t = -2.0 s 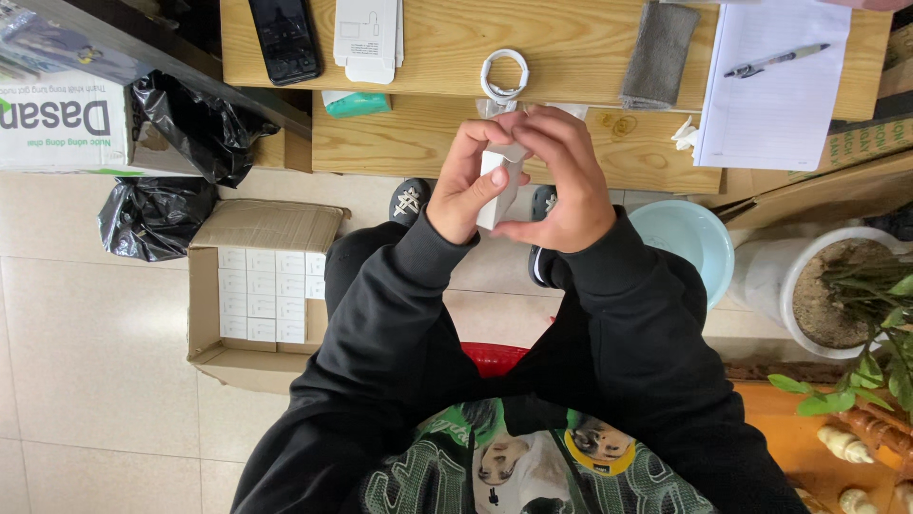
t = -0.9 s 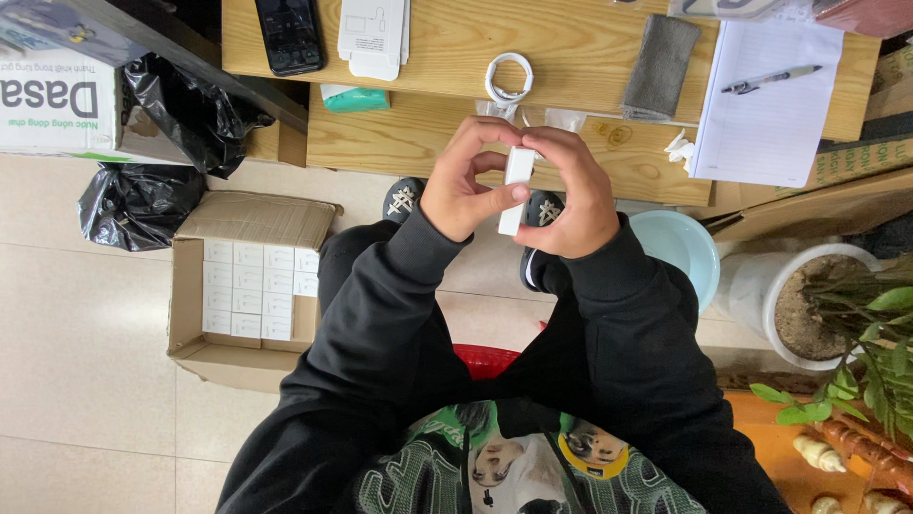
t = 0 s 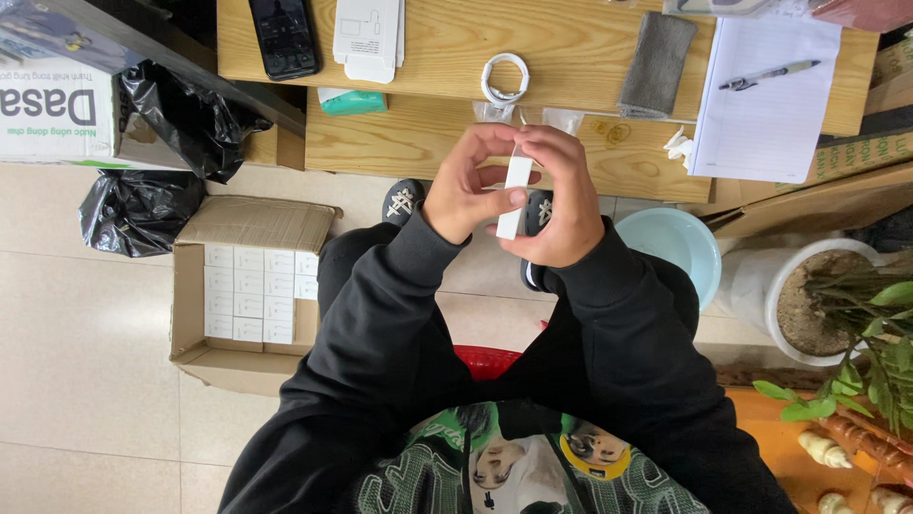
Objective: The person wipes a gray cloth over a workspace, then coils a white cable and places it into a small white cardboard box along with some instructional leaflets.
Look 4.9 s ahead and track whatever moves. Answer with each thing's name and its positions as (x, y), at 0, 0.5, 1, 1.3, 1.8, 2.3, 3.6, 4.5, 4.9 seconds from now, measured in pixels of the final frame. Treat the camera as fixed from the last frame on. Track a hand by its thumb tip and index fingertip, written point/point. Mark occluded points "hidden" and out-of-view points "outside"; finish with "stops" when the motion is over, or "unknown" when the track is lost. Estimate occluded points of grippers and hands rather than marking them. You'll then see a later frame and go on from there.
small white cardboard box: (514, 196) (514, 203) (511, 198) (508, 196) (507, 180) (510, 180) (381, 126) (478, 145) (482, 150)
coiled white cable: (504, 79) (504, 79) (504, 79) (504, 79) (504, 79) (504, 79) (482, 99) (617, 124) (600, 161)
left hand: (528, 191)/(515, 131) (514, 206)/(522, 136) (508, 197)/(516, 135) (509, 193)/(514, 136) (493, 163)/(515, 117) (486, 162)/(513, 132) (361, 120)/(327, 91) (473, 133)/(450, 80) (477, 141)/(459, 94)
right hand: (496, 210)/(525, 146) (487, 222)/(558, 139) (495, 210)/(556, 144) (496, 206)/(550, 145) (492, 206)/(546, 126) (491, 207)/(550, 129) (487, 134)/(495, 110) (610, 134)/(593, 121) (588, 121)/(574, 121)

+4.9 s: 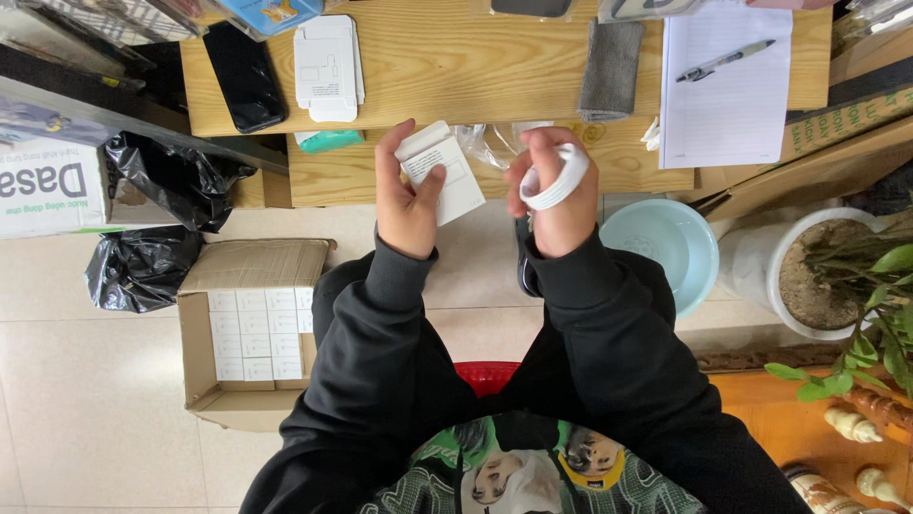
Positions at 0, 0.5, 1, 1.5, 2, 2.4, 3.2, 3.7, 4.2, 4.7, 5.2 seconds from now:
small white cardboard box: (444, 176) (453, 187) (457, 188) (451, 183) (458, 203) (462, 202) (481, 213) (470, 208) (467, 204) (471, 214) (468, 190)
coiled white cable: (553, 176) (493, 180) (477, 156) (519, 156) (486, 212) (508, 176) (494, 157) (495, 154) (480, 180) (488, 197) (489, 171)
left hand: (438, 167)/(413, 126) (447, 173)/(461, 167) (456, 169)/(456, 163) (461, 186)/(450, 149) (480, 212)/(472, 177) (475, 211)/(429, 174) (488, 218)/(454, 171) (487, 212)/(463, 152) (496, 232)/(462, 151) (503, 245)/(469, 163) (480, 217)/(454, 149)
right hand: (537, 137)/(525, 138) (492, 191)/(493, 171) (507, 164)/(507, 133) (541, 145)/(533, 130) (492, 194)/(493, 191) (530, 151)/(521, 155) (500, 160)/(518, 120) (494, 171)/(523, 123) (506, 190)/(500, 148) (511, 222)/(496, 168) (507, 201)/(505, 138)

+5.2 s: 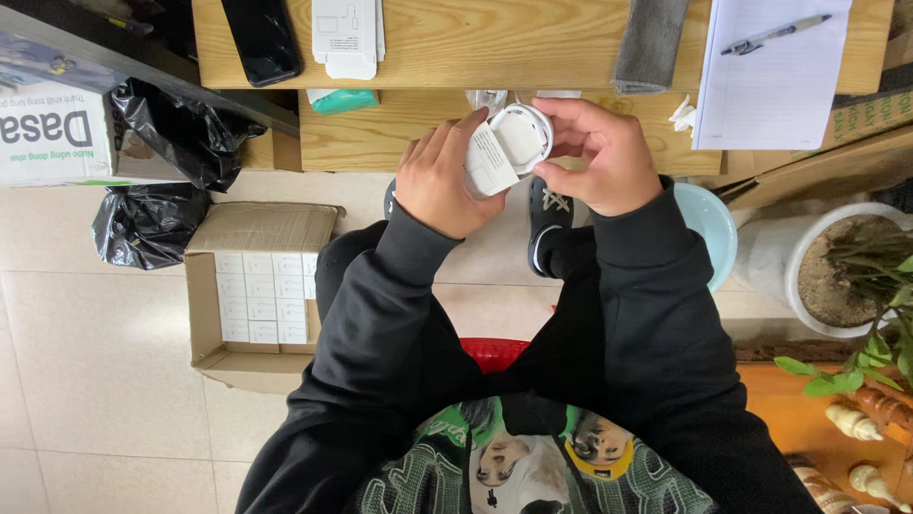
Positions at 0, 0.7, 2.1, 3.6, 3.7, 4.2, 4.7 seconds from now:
small white cardboard box: (492, 158) (491, 167) (474, 142) (490, 156) (488, 159) (482, 160) (501, 162)
coiled white cable: (518, 138) (508, 161) hidden hidden hidden hidden hidden
left hand: (502, 189)/(480, 113) (498, 194)/(494, 123) (513, 166)/(450, 122) (522, 161)/(483, 123) (523, 162)/(480, 132) (520, 161)/(481, 135) (489, 146)/(484, 124)
right hand: (533, 173)/(536, 103) (528, 181)/(522, 132) (505, 140)/(501, 138) (499, 154)/(508, 135) (499, 154)/(504, 138) (496, 154)/(498, 143) (509, 142)/(516, 116)

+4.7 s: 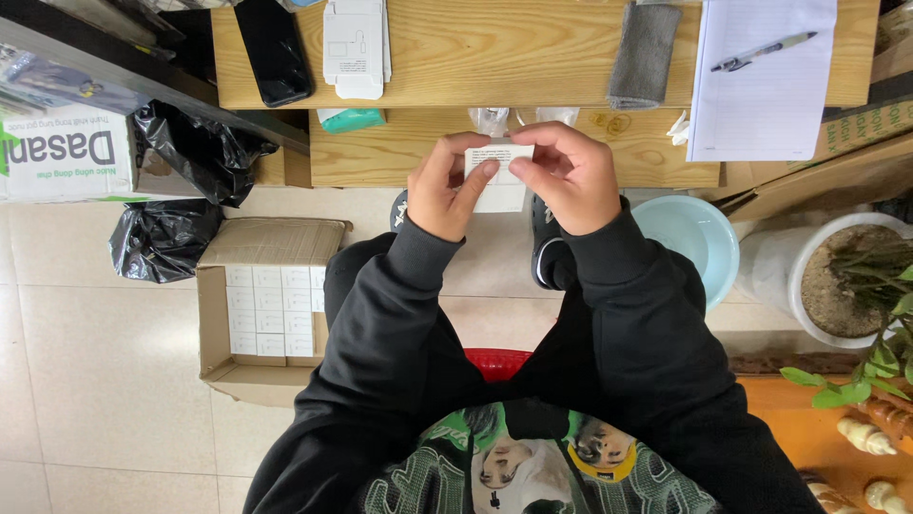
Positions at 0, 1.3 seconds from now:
small white cardboard box: (499, 177) (469, 175)
left hand: (488, 162)/(483, 142) (430, 143)/(476, 132)
right hand: (506, 158)/(513, 134) (637, 61)/(674, 53)

